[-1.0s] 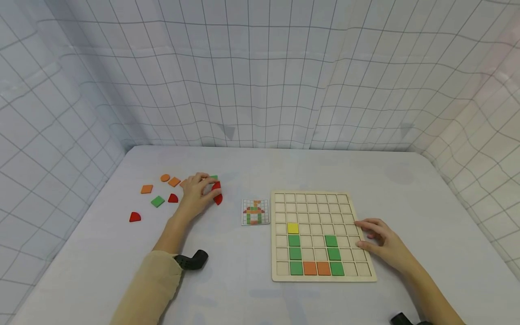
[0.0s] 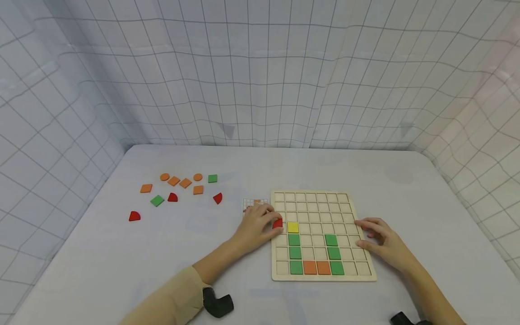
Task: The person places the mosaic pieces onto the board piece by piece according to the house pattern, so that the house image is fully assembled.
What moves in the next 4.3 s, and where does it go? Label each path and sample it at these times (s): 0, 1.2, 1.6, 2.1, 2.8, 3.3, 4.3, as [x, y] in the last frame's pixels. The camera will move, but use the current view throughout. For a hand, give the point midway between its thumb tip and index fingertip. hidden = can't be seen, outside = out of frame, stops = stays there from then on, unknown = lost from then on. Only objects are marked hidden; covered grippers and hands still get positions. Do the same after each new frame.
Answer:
orange square tile: [198, 190] [198, 190] [198, 190] [198, 190] [198, 190] [200, 187] [283, 212]
left hand: [274, 224] [277, 229] [253, 205] [195, 188] [188, 191] [191, 189] [274, 213]

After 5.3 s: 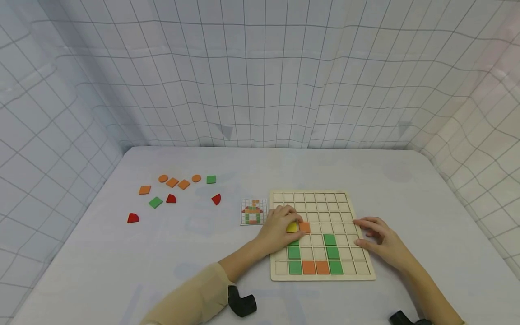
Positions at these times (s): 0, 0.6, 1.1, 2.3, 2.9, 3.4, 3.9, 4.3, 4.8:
orange square tile: [184, 184] [184, 184] [184, 184] [184, 185] [184, 185] [197, 178] [247, 188] [285, 207] [313, 223]
left hand: [295, 228] [294, 229] [276, 210] [175, 186] [175, 186] [190, 181] [239, 191] [275, 208] [304, 225]

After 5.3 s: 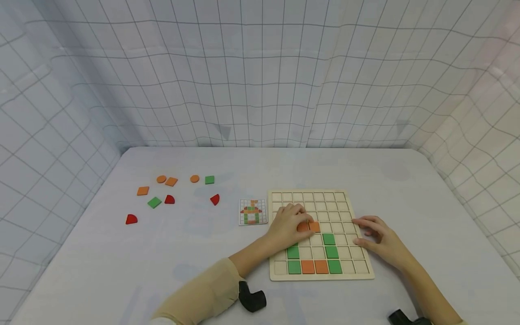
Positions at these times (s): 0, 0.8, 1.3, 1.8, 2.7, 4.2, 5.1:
orange square tile: [171, 181] [171, 181] [171, 181] [171, 181] [170, 182] [173, 181] [229, 174]
left hand: [305, 228] [305, 228] [273, 198] [200, 178] [163, 183] [162, 182] [220, 177]

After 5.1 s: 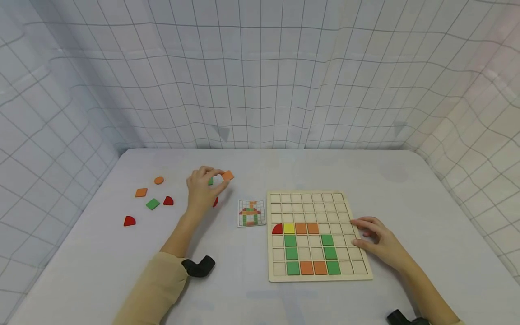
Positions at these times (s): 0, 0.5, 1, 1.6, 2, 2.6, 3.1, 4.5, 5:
orange square tile: [227, 175] [290, 203] [320, 221] [324, 226] stops
left hand: [219, 178] [280, 204] [311, 222] [316, 226] [316, 228] [316, 228] [311, 219] [207, 200] [207, 202]

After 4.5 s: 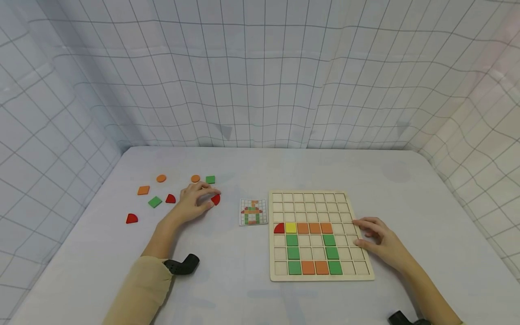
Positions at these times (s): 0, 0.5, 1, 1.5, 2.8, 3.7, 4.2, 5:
red quarter-circle tile: [216, 200] [219, 200] [235, 193] [276, 201] [338, 227] stops
left hand: [209, 199] [209, 200] [226, 195] [266, 202] [329, 227] [327, 228] [316, 212] [223, 186]

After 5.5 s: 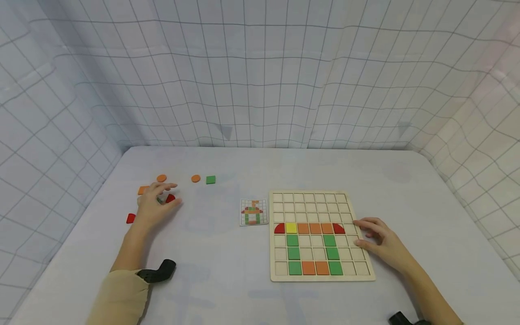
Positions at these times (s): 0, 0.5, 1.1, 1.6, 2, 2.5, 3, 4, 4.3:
red quarter-circle tile: [171, 198] [171, 199] [172, 198] [194, 191] [232, 190] [279, 197] [309, 208] [322, 215] [323, 216]
left hand: [172, 192] [163, 197] [162, 199] [185, 192] [222, 192] [270, 198] [299, 209] [314, 215] [315, 216]

